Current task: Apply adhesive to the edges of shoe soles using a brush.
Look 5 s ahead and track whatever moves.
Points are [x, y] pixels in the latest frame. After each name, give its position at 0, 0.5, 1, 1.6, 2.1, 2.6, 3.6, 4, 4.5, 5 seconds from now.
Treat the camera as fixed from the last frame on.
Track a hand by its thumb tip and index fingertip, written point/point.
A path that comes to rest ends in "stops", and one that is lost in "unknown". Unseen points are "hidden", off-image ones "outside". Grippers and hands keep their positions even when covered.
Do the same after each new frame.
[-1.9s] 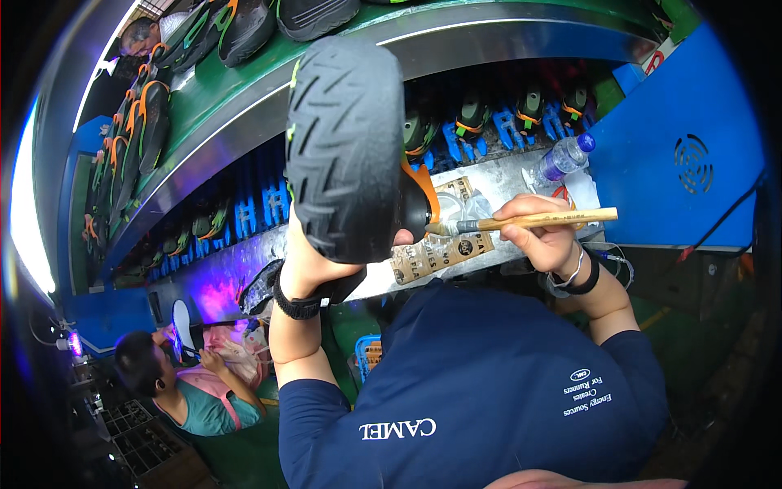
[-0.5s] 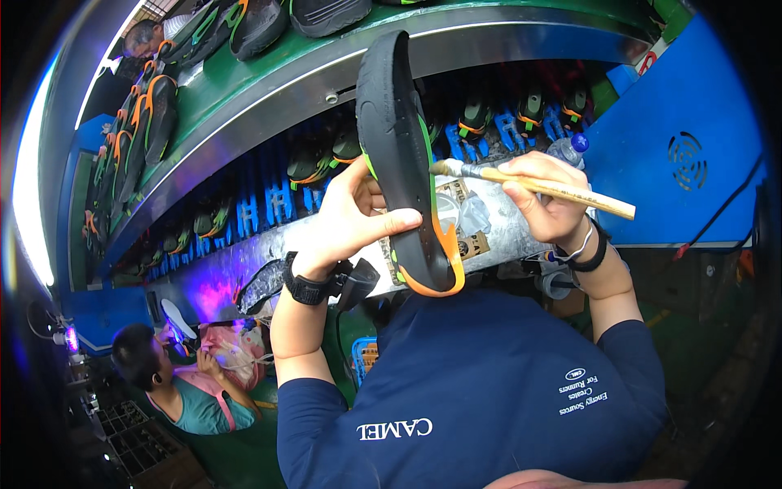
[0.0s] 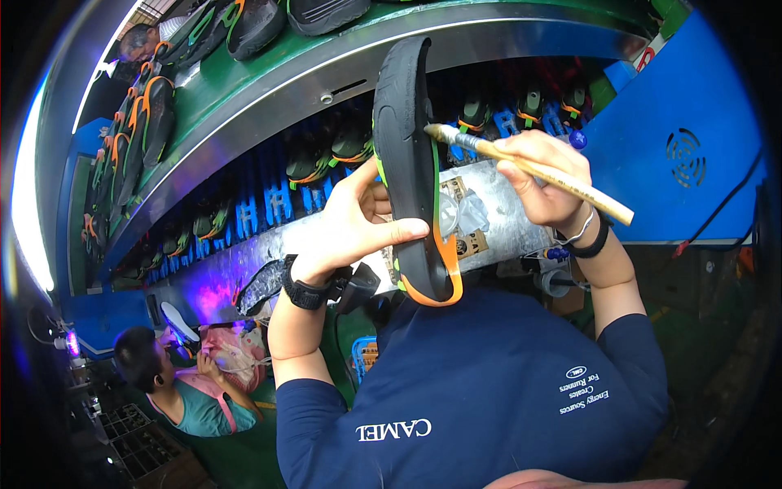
wooden-handled glue brush: [529, 169] [528, 236] [660, 277] [656, 249] [643, 221] [649, 232] [492, 205] [495, 201] [538, 199] [586, 218]
black sole with orange heel: [413, 175] [394, 117] outside hidden hidden hidden hidden hidden hidden hidden
black sole with orange heel: hidden hidden outside outside outside outside [326, 192] [284, 222] [360, 165] [421, 181]
left hand: [426, 232]/[411, 157] [411, 185]/[390, 111] outside outside outside outside [292, 215]/[363, 176] [272, 253]/[285, 202] [408, 241]/[384, 196] [474, 271]/[445, 226]
right hand: [502, 165]/[504, 144] [504, 247]/[502, 232] [669, 285]/[668, 272] [663, 251]/[658, 242] [651, 222]/[645, 215] [655, 234]/[648, 225] [476, 212]/[477, 209] [477, 205]/[476, 200] [525, 208]/[518, 197] [566, 224]/[567, 213]

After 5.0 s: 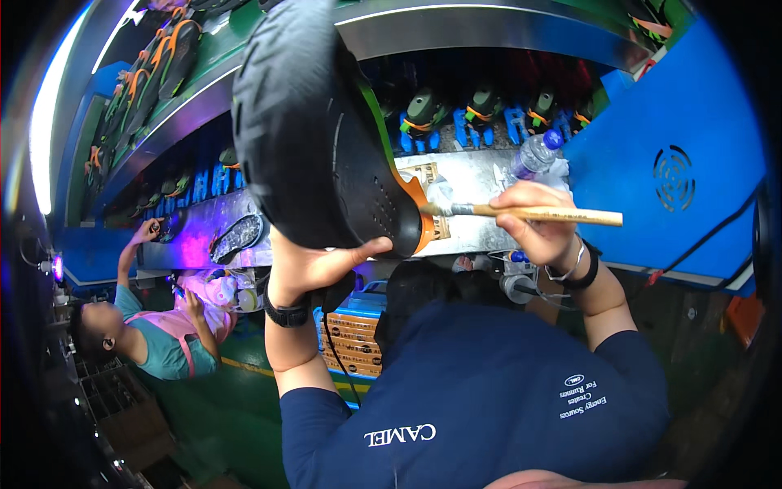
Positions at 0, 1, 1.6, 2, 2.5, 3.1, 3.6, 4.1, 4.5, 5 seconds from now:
wooden-handled glue brush: [523, 213] [531, 229] [510, 182] [532, 199] [581, 151] [654, 273] [632, 216] [627, 229] [543, 200] [438, 185]
black sole with orange heel: [332, 147] [346, 150] [386, 107] [407, 118] [458, 139] outside stops
black sole with orange heel: outside outside outside outside outside outside outside outside [267, 41] [274, 240]
left hand: [379, 242]/[357, 193] [403, 242]/[393, 208] [390, 172]/[361, 79] [415, 175]/[380, 77] [461, 187]/[448, 100] outside outside outside [241, 8]/outside [236, 244]/[281, 206]
right hand: [499, 216]/[499, 203] [513, 237]/[509, 227] [492, 185]/[491, 172] [506, 200]/[507, 187] [562, 144]/[565, 130] [656, 275]/[660, 262] [635, 218]/[633, 203] [627, 231]/[627, 218] [527, 199]/[528, 191] [425, 190]/[426, 188]

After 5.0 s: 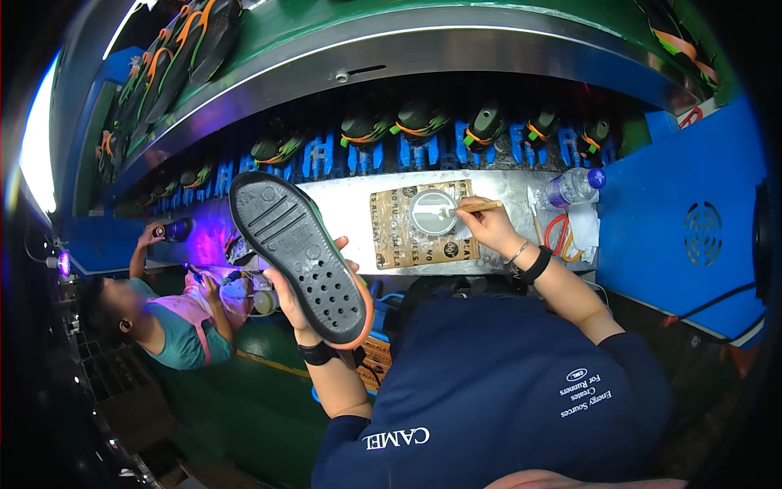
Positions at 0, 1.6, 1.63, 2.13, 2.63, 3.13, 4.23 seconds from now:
wooden-handled glue brush: [473, 208] [542, 234] [542, 234] [539, 210] [531, 228] [542, 184] [652, 334]
black sole with orange heel: [301, 259] [421, 153] [420, 153] [377, 140] [391, 158] [406, 183] [656, 16]
left hand: [264, 272]/[312, 229] [384, 222]/[351, 144] [385, 224]/[352, 146] [402, 231]/[382, 158] [399, 211]/[386, 147] [410, 242]/[397, 166] outside
right hand: [460, 213]/[460, 210] [507, 240]/[505, 226] [507, 240]/[504, 226] [517, 214]/[515, 200] [499, 233]/[497, 224] [507, 177]/[508, 164] [654, 334]/[657, 326]

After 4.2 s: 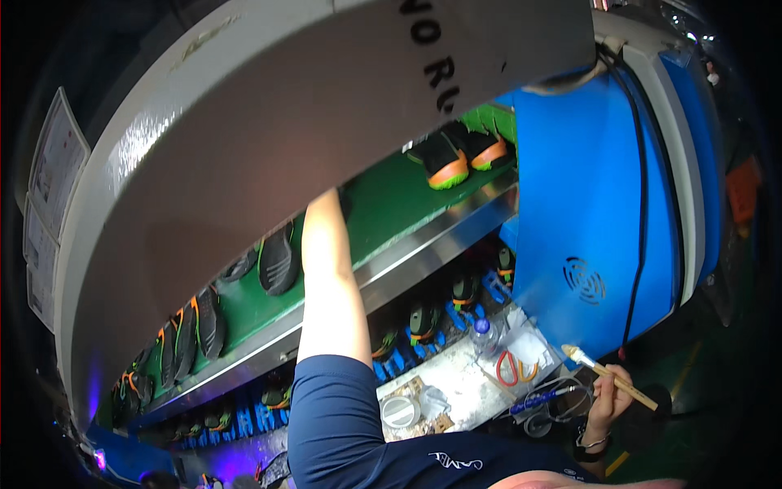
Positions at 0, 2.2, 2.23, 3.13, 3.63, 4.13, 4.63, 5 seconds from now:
wooden-handled glue brush: [608, 377] [420, 392] [422, 391] [397, 390] [416, 387] [416, 382] [421, 418] [422, 440]
black sole with orange heel: hidden [336, 480] [336, 478] [331, 471] [344, 467] [340, 466] [343, 464] [334, 457]
left hand: [366, 148]/[355, 155] [321, 463]/[357, 454] [322, 462]/[356, 453] [329, 418]/[357, 407] [338, 433]/[354, 419] [338, 432]/[348, 407] [346, 425]/[341, 394] [337, 418]/[329, 385]
right hand: [608, 376]/[610, 367] [416, 400]/[417, 397] [416, 400]/[417, 397] [385, 400]/[379, 395] [408, 395]/[402, 388] [408, 389]/[403, 382] [412, 426]/[406, 422] [418, 449]/[412, 440]

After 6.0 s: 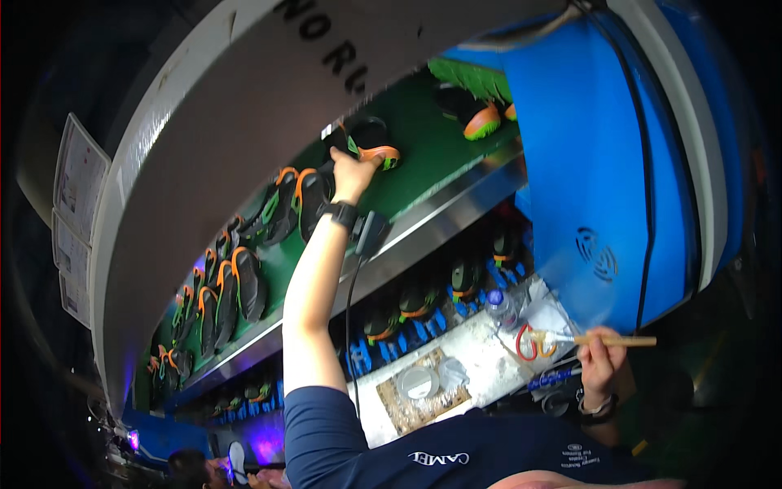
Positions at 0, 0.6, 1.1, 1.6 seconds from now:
wooden-handled glue brush: [596, 340] [596, 327] [588, 324] [593, 353]
black sole with orange heel: [370, 142] [390, 118] [409, 98] [409, 98]
black sole with orange heel: hidden hidden [371, 142] [390, 182]
left hand: [382, 155]/[335, 146] [333, 153]/[318, 149] [341, 171]/[333, 156] [401, 167]/[371, 154]
right hand: [596, 338]/[593, 333] [598, 325]/[593, 321] [590, 323]/[585, 317] [589, 354]/[586, 346]

